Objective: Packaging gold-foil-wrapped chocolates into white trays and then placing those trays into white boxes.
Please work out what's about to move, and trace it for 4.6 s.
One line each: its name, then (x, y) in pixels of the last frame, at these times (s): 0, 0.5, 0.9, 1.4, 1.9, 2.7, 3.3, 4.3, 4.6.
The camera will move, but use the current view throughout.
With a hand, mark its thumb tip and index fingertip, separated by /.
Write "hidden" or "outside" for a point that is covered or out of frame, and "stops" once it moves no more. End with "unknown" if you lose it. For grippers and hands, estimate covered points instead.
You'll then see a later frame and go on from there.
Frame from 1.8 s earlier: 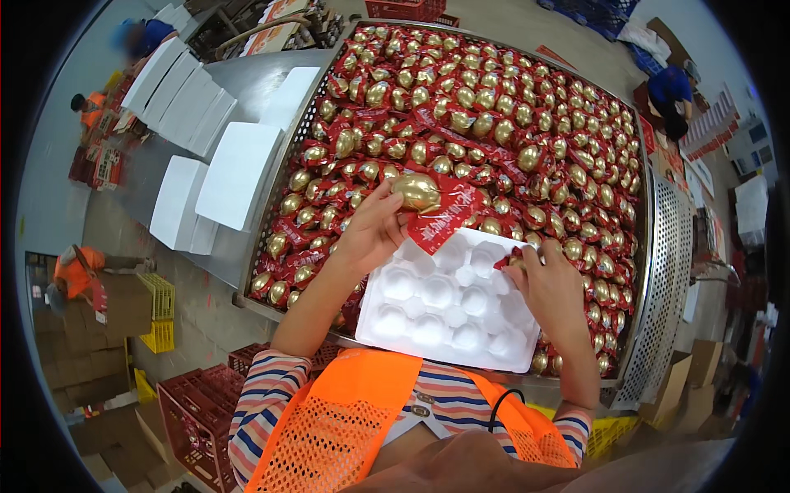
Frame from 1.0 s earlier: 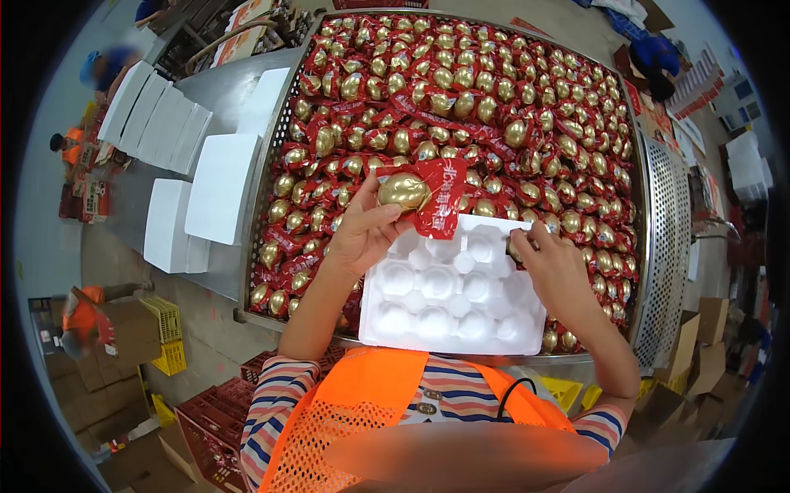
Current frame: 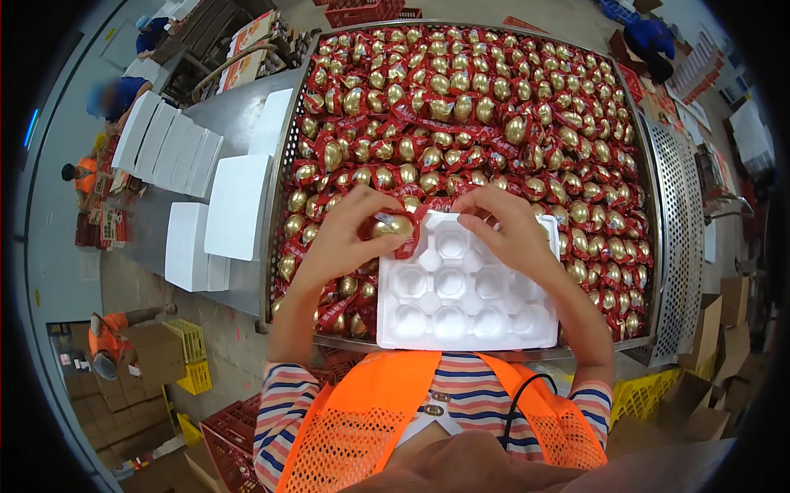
gold egg in red wrapper: (395, 228) (402, 237) (417, 236) (417, 237) (409, 238) (409, 238) (409, 238) hidden hidden
gold egg in red wrapper: (516, 129) (516, 129) (517, 129) (557, 106) (531, 209) (500, 230) (488, 243) (484, 261) (484, 261)
gold egg in red wrapper: hidden hidden hidden hidden hidden (324, 159) (334, 147) (421, 247) (431, 248)
left hand: (400, 234)/(398, 200) (402, 260)/(412, 212) (412, 258)/(419, 230) (411, 258)/(417, 231) (502, 238)/(497, 202) (373, 182)/(381, 189) (346, 158)/(320, 136) (424, 270)/(423, 210) (426, 267)/(428, 216)
right hand: (464, 222)/(462, 209) (481, 204)/(480, 194) (506, 147)/(514, 107) (579, 114)/(550, 107) (525, 230)/(535, 160) (520, 242)/(517, 209) (498, 247)/(499, 230) (452, 227)/(452, 208) (467, 214)/(464, 213)

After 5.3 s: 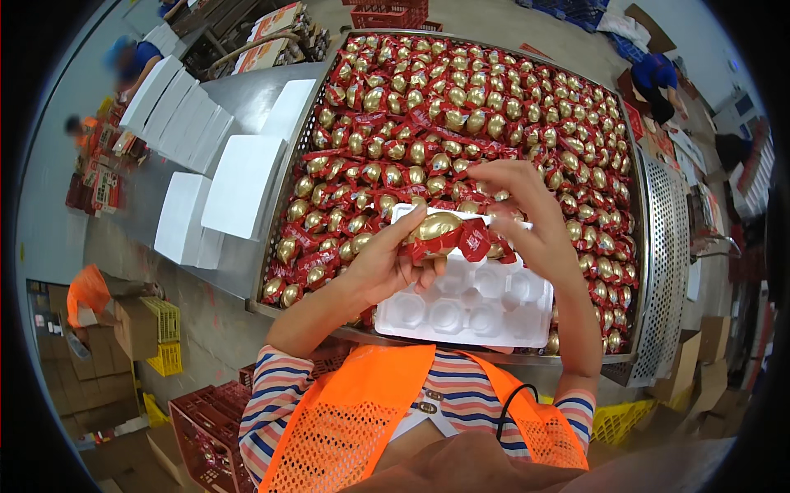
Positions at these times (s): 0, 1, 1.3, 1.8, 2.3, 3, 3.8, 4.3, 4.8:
gold egg in red wrapper: (439, 232) (459, 241) (460, 241) (431, 256) (363, 304) (280, 374) (273, 390) hidden hidden
left hand: (412, 204)/(446, 236) (429, 225)/(429, 225) (425, 220)/(429, 222) (412, 228)/(436, 209) (361, 295)/(369, 259) (279, 375)/(281, 369) (273, 388)/(270, 395) (203, 336)/(197, 331) (235, 225)/(236, 213)
right hand: (481, 209)/(478, 176) (487, 211)/(483, 214) (490, 205)/(485, 211) (464, 238)/(453, 194) (408, 248)/(405, 231) (321, 324)/(293, 308) (337, 326)/(303, 321) (337, 216)/(327, 209) (302, 247)/(282, 238)

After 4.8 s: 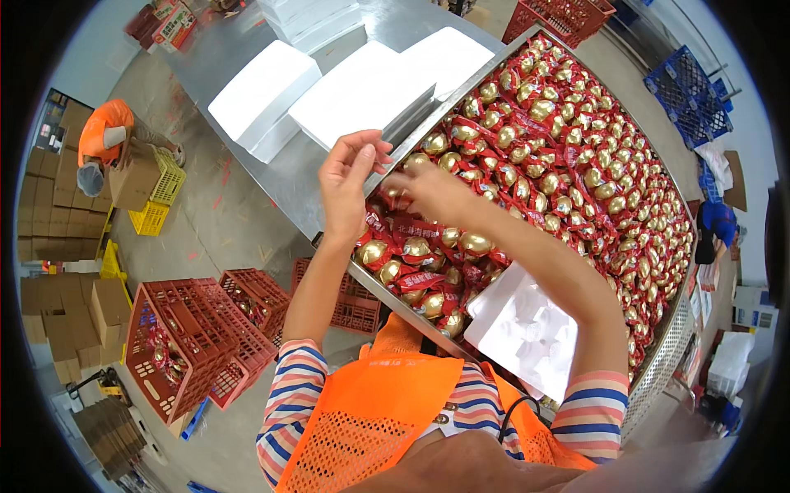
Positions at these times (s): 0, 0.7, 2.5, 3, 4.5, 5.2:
gold egg in red wrapper: (397, 195) (558, 278) (567, 291) stops
gold egg in red wrapper: hidden hidden (478, 130) (496, 150) (535, 293) (532, 308)
gold egg in red wrapper: hidden hidden hidden (533, 155) (596, 306) (591, 317)
left hand: (368, 149)/(374, 134) (549, 277)/(560, 225) (481, 161)/(495, 133) (486, 140)/(498, 134) (520, 326)/(534, 304) (520, 321)/(551, 304)
right hand: (408, 208)/(391, 185) (555, 305)/(565, 242) (573, 302)/(568, 289) (535, 166)/(533, 154) (612, 312)/(610, 301) (597, 331)/(608, 301)

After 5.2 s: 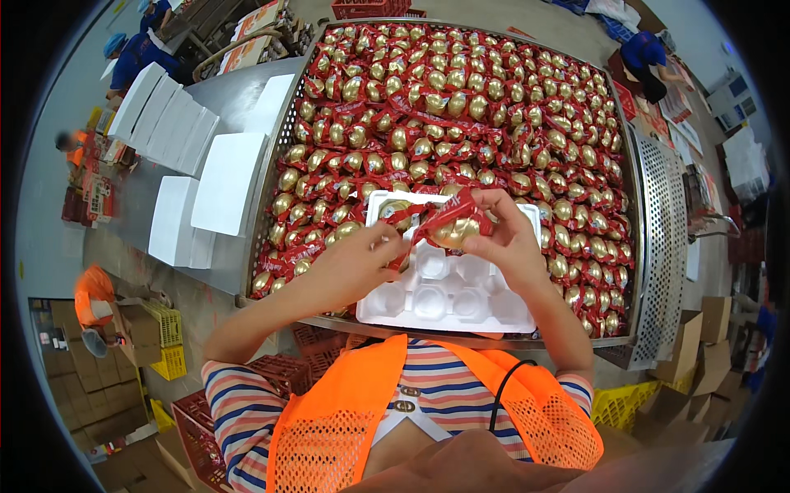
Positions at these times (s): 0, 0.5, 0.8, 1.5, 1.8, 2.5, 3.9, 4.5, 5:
gold egg in red wrapper: (454, 227) (437, 248) (446, 258) (427, 260) stops
gold egg in red wrapper: hidden hidden hidden (372, 194) (377, 195) (319, 201) (518, 271) (510, 270) (510, 268)
gold egg in red wrapper: hidden hidden hidden hidden hidden hidden (410, 228) (445, 273) (479, 261)
left hand: (393, 274)/(407, 242) (405, 231)/(412, 237) (360, 194)/(371, 195) (365, 201)/(368, 175) (380, 218)/(382, 183) (290, 197)/(317, 200) (389, 232)/(412, 203) (425, 287)/(437, 255) (472, 283)/(481, 260)
right hand: (463, 237)/(468, 199) (458, 258)/(448, 219) (451, 270)/(455, 235) (435, 279)/(428, 251) (440, 274)/(433, 260) (324, 190)/(319, 160) (522, 288)/(530, 257) (517, 275)/(517, 257) (524, 253)/(522, 230)

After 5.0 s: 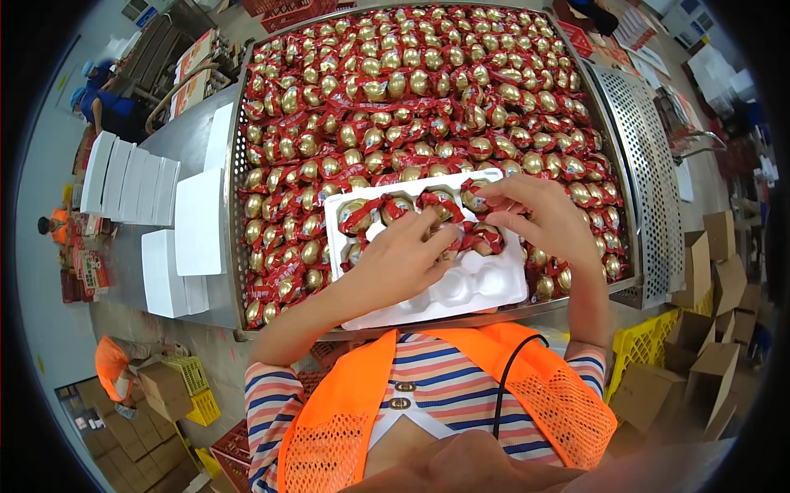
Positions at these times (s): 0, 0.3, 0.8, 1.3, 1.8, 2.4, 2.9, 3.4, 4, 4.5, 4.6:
gold egg in red wrapper: (446, 242) (450, 240) (458, 237) (452, 245) (447, 249) (447, 249) (447, 249) (441, 242) (485, 219) (457, 239) (455, 240)
gold egg in red wrapper: hidden hidden (479, 113) (472, 99) (460, 122) (274, 383) hidden hidden hidden hidden hidden
left hand: (446, 265)/(450, 239) (454, 251)/(454, 227) (456, 264)/(458, 246) (448, 265)/(458, 231) (443, 203)/(421, 156) (271, 393)/(270, 384) (321, 472)/(315, 476) (251, 300)/(242, 289) (423, 270)/(425, 252) stops
right hand: (492, 221)/(484, 197) (482, 222)/(474, 198) (490, 114)/(494, 106) (469, 118)/(477, 101) (481, 121)/(482, 88) (393, 140)/(383, 131) (408, 114)/(401, 109) (444, 252)/(431, 227) (495, 231)/(502, 192) (459, 254)/(468, 224) (450, 255)/(455, 222)

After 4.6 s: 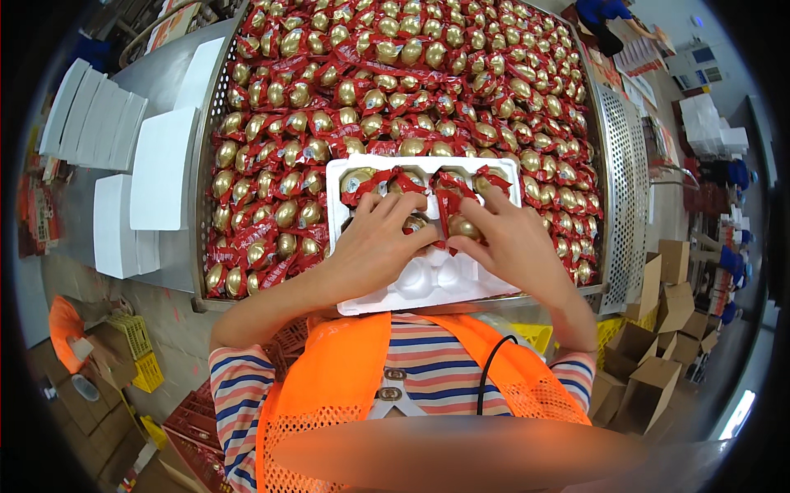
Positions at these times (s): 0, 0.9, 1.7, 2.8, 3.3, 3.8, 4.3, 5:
gold egg in red wrapper: hidden hidden (494, 129) (388, 149) (353, 287) (364, 283) stops
gold egg in red wrapper: hidden hidden hidden (526, 140) (571, 130) (551, 144) (515, 176) (443, 292)
left hand: (421, 253)/(431, 236) (427, 250)/(443, 213) (486, 144)/(485, 119) (349, 133)/(382, 128) (351, 304)/(354, 260) (355, 306)/(376, 275) (355, 300)/(363, 286) (363, 299)/(373, 276)
right hand: (456, 242)/(467, 208) (454, 247)/(462, 211) (493, 151)/(497, 119) (530, 140)/(535, 122) (587, 134)/(582, 120) (578, 156)/(566, 113) (523, 205)/(539, 153) (463, 307)/(459, 330)

